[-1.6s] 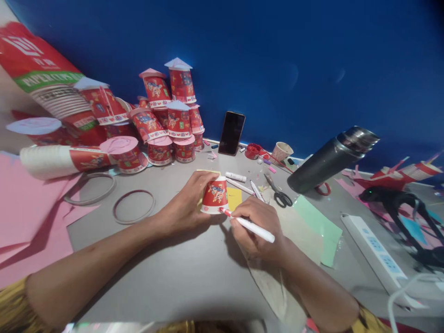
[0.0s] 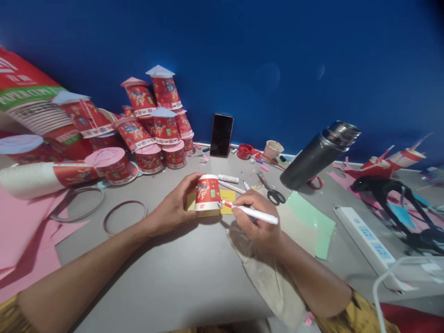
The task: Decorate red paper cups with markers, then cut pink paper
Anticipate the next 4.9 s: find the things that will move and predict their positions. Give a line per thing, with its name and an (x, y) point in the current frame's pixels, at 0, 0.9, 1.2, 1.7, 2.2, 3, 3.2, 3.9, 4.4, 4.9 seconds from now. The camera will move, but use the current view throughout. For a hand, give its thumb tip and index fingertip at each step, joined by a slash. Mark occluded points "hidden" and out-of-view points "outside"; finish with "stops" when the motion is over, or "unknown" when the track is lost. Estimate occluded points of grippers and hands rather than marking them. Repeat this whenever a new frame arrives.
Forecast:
right hand: (235, 207)/(233, 211) (232, 212)/(230, 216) (232, 212)/(231, 217) (233, 209)/(232, 216) (230, 214)/(229, 219) (235, 210)/(234, 217) (236, 210)/(235, 218) (234, 212)/(234, 219) (233, 213)/(233, 221) (239, 206)/(240, 212)

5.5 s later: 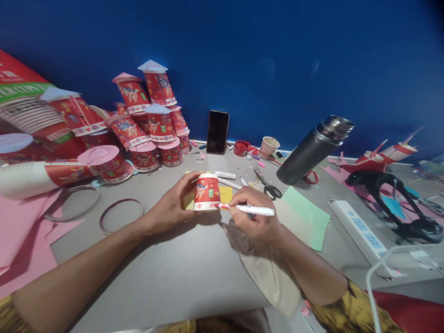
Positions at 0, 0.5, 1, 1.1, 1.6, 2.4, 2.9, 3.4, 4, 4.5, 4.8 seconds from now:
red printed paper cup: (207, 192) (207, 192) (208, 194) (208, 195) (208, 196) (208, 197) (207, 192) (202, 188) (196, 178) (194, 182) (188, 172)
white marker with red tip: (248, 209) (252, 207) (248, 211) (246, 211) (249, 203) (247, 205) (252, 193) (243, 186) (240, 183) (239, 192) (238, 193)
left hand: (208, 211)/(206, 176) (208, 212)/(205, 176) (207, 212)/(206, 176) (205, 213)/(207, 177) (206, 213)/(208, 177) (207, 213)/(208, 178) (203, 210)/(203, 175) (200, 203)/(195, 171) (201, 193)/(187, 164) (195, 194)/(185, 165) (191, 179)/(177, 159)
right hand: (232, 208)/(231, 213) (236, 205)/(236, 207) (231, 210)/(231, 215) (231, 210)/(230, 214) (234, 208)/(235, 211) (232, 207)/(232, 211) (240, 191)/(234, 188) (238, 186)/(232, 178) (240, 188)/(231, 175) (238, 189)/(229, 181) (232, 191)/(227, 183)

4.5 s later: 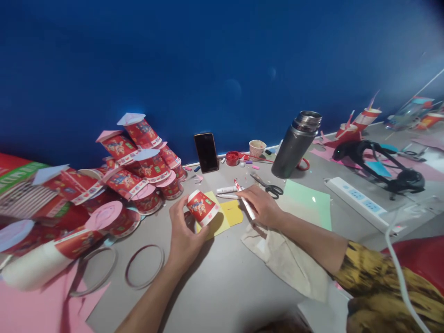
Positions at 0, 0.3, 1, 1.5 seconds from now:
red printed paper cup: (203, 208) (194, 202) (215, 214) (212, 215)
white marker with red tip: (246, 203) (245, 204) (240, 214) (242, 212)
left hand: (207, 219)/(190, 196) (200, 208)/(180, 193) (217, 226)/(198, 202) (215, 222)/(196, 203)
right hand: (244, 200)/(233, 196) (239, 204)/(232, 198) (236, 212)/(228, 206) (240, 210)/(229, 210)

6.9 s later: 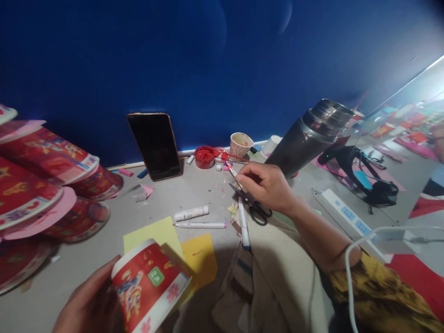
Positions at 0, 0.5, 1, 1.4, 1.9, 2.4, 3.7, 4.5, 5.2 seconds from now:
red printed paper cup: hidden hidden (145, 267) (162, 304) (159, 305) (160, 296) (149, 300) (152, 303) (153, 309)
white marker with blue end: (243, 225) (245, 225) (262, 215) (253, 283) (238, 283) (232, 293) outside (229, 308) (227, 329)
right hand: (237, 176)/(239, 185) (255, 227)/(241, 235) (260, 199)/(256, 211) (243, 309)/(238, 275) (227, 297)/(232, 278) (207, 319)/(210, 296) outside (202, 332)/(202, 328) outside

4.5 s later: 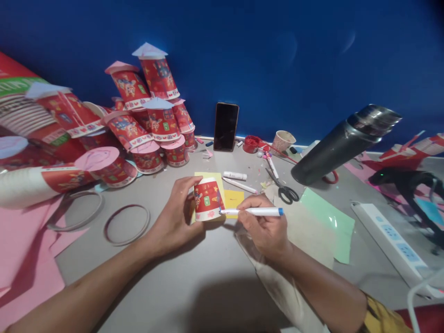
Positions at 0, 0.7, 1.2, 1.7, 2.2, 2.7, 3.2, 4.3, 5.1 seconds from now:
white marker with blue end: (254, 212) (251, 220) (251, 219) (251, 218) (249, 221) stops
left hand: (210, 217)/(203, 180) (203, 220)/(206, 183) (207, 218)/(207, 182) (202, 220)/(209, 183) (201, 220)/(209, 184) (201, 222)/(210, 185) (203, 222)/(210, 184) (206, 224)/(209, 183) (203, 221)/(209, 184)
right hand: (238, 212)/(237, 214) (232, 220)/(230, 222) (234, 219)/(232, 220) (235, 216)/(232, 219) (232, 220)/(231, 222) (231, 221)/(229, 224) (230, 223)/(228, 227) (229, 226)/(226, 230) (231, 222)/(229, 227)

